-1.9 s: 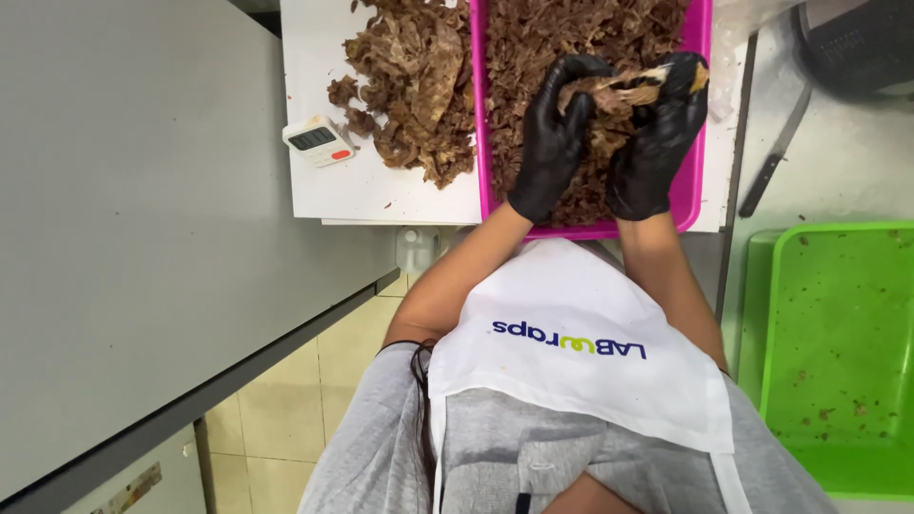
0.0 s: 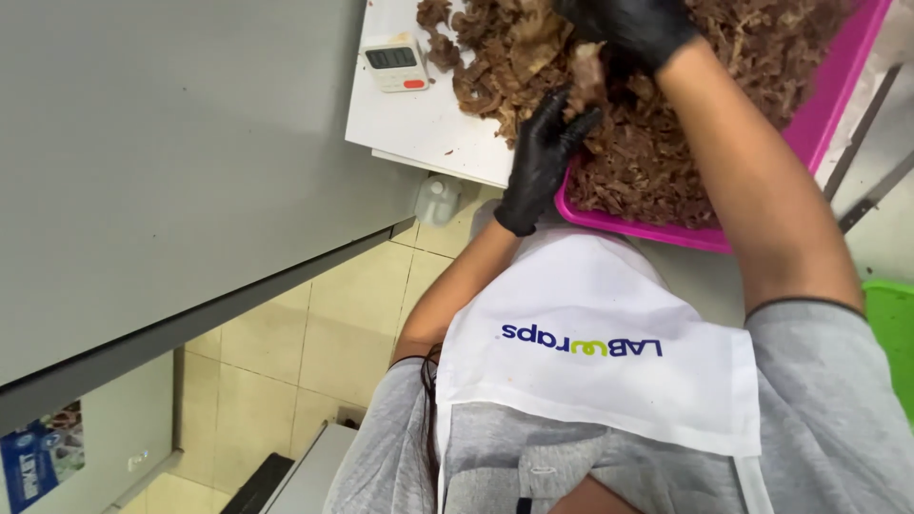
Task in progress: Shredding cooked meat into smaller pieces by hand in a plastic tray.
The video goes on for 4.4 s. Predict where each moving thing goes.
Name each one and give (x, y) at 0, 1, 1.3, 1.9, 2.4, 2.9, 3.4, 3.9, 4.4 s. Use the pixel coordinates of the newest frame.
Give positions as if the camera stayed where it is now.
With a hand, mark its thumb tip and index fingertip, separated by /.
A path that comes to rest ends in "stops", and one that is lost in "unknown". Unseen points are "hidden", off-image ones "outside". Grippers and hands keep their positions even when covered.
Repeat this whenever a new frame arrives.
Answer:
chunk of cooked meat: (587, 77) (721, 105) (759, 114) (773, 101) (782, 122) (773, 102) (730, 146) (718, 166) (718, 129)
left hand: (583, 121)/(578, 88) (705, 101)/(717, 92) (681, 94)/(705, 100) (705, 113)/(713, 73) (701, 72)/(715, 44) (720, 116)/(743, 91) (676, 73)/(691, 47) (703, 125)/(723, 109) (658, 86)/(692, 64)

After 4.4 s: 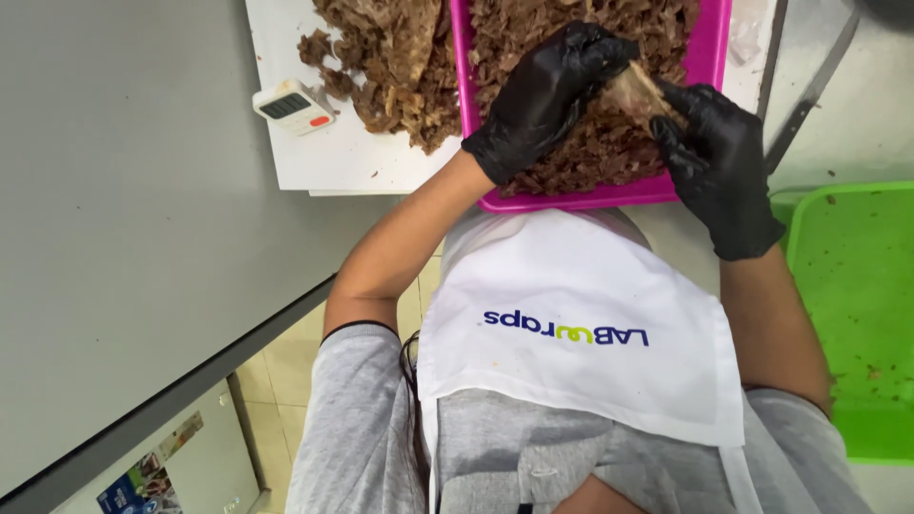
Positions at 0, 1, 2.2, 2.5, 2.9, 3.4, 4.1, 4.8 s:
chunk of cooked meat: (638, 97) (624, 59) (660, 105) (718, 110) (725, 71) (621, 79) (678, 87) (641, 119)
left hand: (573, 64)/(599, 36) (586, 93)/(590, 81) (607, 87)/(615, 55) (516, 28)/(513, 3) (582, 105)/(590, 75) (598, 108)/(607, 88) (596, 117)/(603, 93) (569, 55)/(567, 32)
right hand: (664, 121)/(664, 88) (607, 81)/(642, 51) (653, 108)/(666, 96) (705, 113)/(734, 105) (710, 120)/(751, 106) (612, 114)/(628, 100) (775, 31)/(706, 28) (644, 114)/(647, 109)

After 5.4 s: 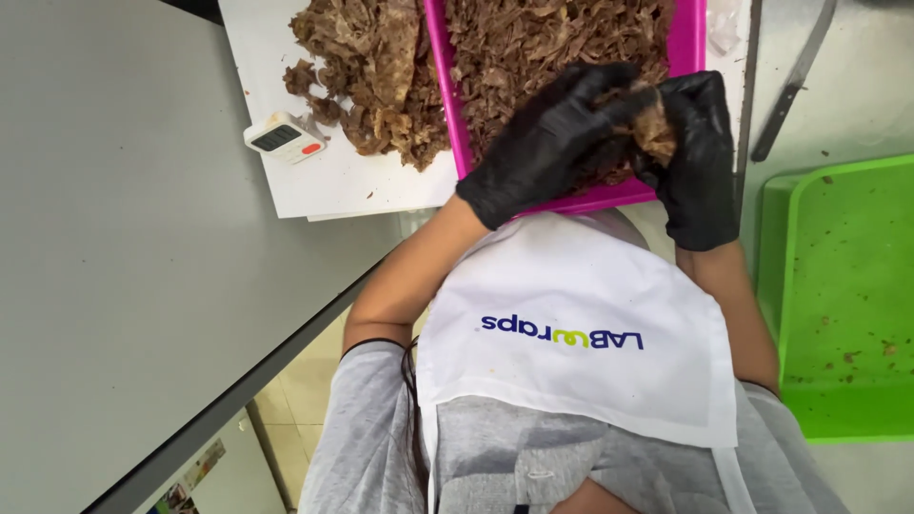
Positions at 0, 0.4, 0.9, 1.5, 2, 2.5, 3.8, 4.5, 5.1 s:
chunk of cooked meat: (650, 123) (642, 144) (639, 135) (665, 130) (598, 101) (703, 139) (647, 105) (651, 107) (617, 94)
left hand: (603, 135)/(624, 89) (614, 144)/(648, 125) (573, 46)/(577, 20) (550, 32)/outside (555, 56)/(561, 27) (463, 8)/outside (573, 75)/(581, 48) (623, 133)/(639, 101) (602, 109)/(600, 78)
right hand: (649, 121)/(654, 94) (637, 126)/(631, 103) (665, 123)/(666, 128) (650, 131)/(679, 113) (602, 93)/(608, 79) (685, 134)/(690, 130) (648, 106)/(655, 91) (676, 58)/(644, 62) (629, 94)/(642, 99)

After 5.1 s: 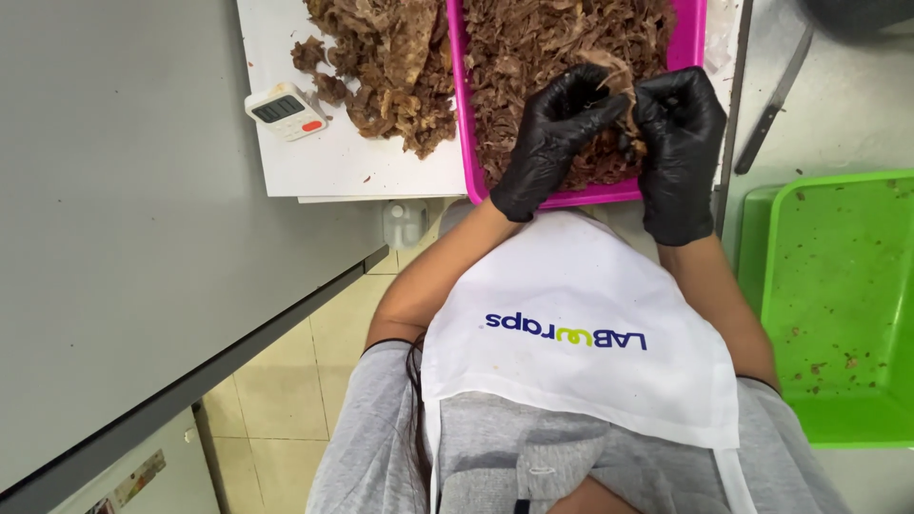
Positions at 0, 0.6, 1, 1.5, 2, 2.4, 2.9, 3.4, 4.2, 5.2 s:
chunk of cooked meat: (623, 94) (706, 79) (678, 102) (620, 108) (618, 99) (616, 92) (743, 77) (687, 119) (625, 81) (610, 97)
left hand: (606, 109)/(606, 78) (555, 104)/(565, 81) (560, 100)/(568, 75) (589, 128)/(589, 108) (549, 100)/(552, 71) (590, 109)/(589, 87) (499, 86)/(495, 67) (562, 114)/(578, 103) (603, 108)/(600, 67) (564, 72)/(584, 53)
right hand: (636, 94)/(648, 100) (737, 43)/(744, 58) (659, 98)/(678, 106) (626, 107)/(634, 97) (766, 50)/(774, 50) (607, 109)/(615, 99) (726, 67)/(732, 68) (767, 60)/(692, 88) (641, 105)/(647, 74) (630, 93)/(635, 92)

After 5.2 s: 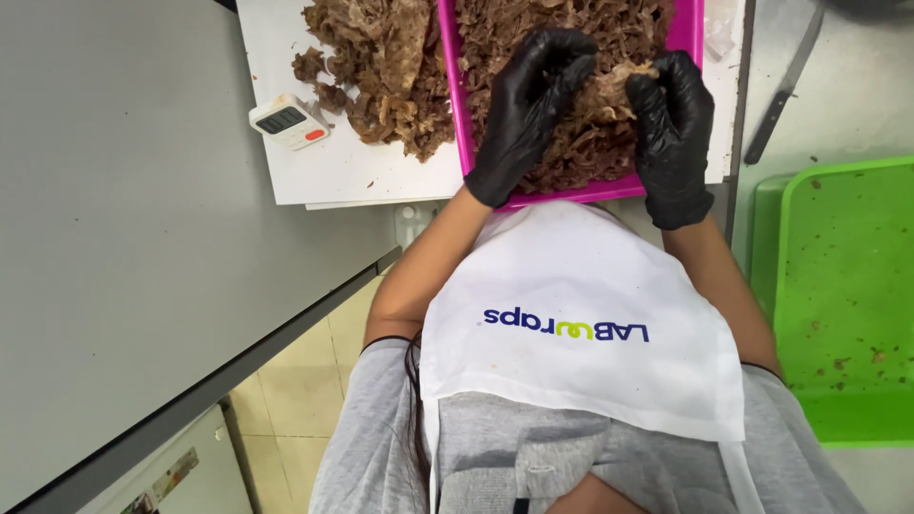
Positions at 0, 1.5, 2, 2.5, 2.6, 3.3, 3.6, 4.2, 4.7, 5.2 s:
chunk of cooked meat: (614, 89) (729, 73) (625, 109) (636, 134) (630, 137) (627, 117) (596, 102) (684, 76) (620, 102) (622, 116)
left hand: (565, 65)/(586, 45) (556, 94)/(560, 63) (569, 90)/(587, 95) (604, 111)/(614, 75) (605, 105)/(614, 83) (591, 136)/(598, 104) (576, 133)/(582, 101) (562, 119)/(577, 107) (581, 104)/(587, 83) (552, 92)/(590, 83)
right hand: (634, 84)/(640, 82) (778, 42)/(756, 45) (607, 111)/(621, 85) (611, 132)/(621, 123) (614, 132)/(627, 122) (677, 57)/(611, 78) (596, 104)/(593, 79) (700, 71)/(698, 59) (604, 105)/(613, 82) (610, 110)/(624, 93)

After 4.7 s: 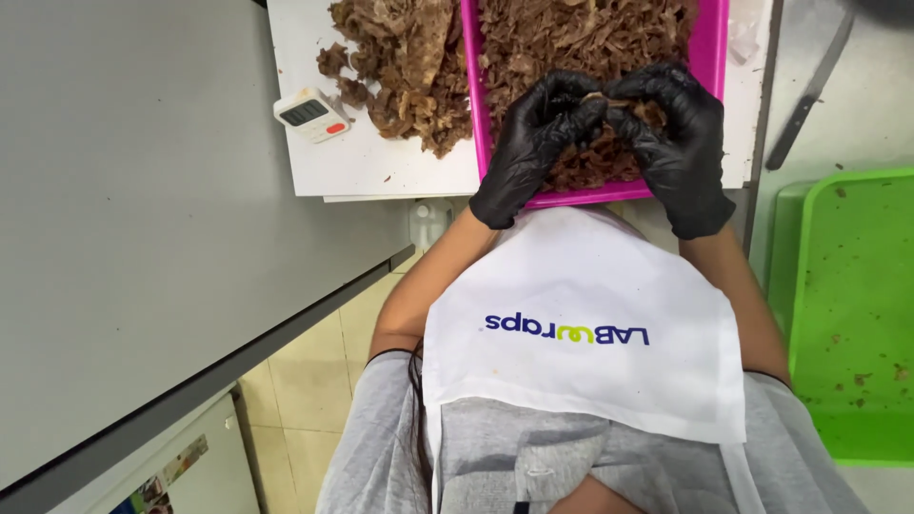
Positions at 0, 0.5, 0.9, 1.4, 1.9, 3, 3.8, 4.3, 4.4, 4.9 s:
chunk of cooked meat: (628, 109) (631, 122) (707, 85) (637, 139) (626, 149) (624, 117) (646, 96) (693, 106) (652, 101) (582, 105)
left hand: (590, 111)/(596, 89) (561, 98)/(599, 90) (603, 142)/(599, 141) (633, 160)/(633, 102) (613, 160)/(627, 120) (587, 112)/(603, 85) (566, 88)/(586, 55) (545, 65)/(550, 45) (562, 74)/(567, 52) (505, 73)/(513, 59)
right hand: (612, 111)/(622, 89) (618, 117)/(632, 101) (708, 56)/(709, 62) (638, 110)/(614, 83) (625, 141)/(624, 100) (650, 113)/(653, 90) (663, 103)/(672, 96) (721, 102)/(714, 57) (673, 101)/(667, 47) (606, 115)/(608, 102)

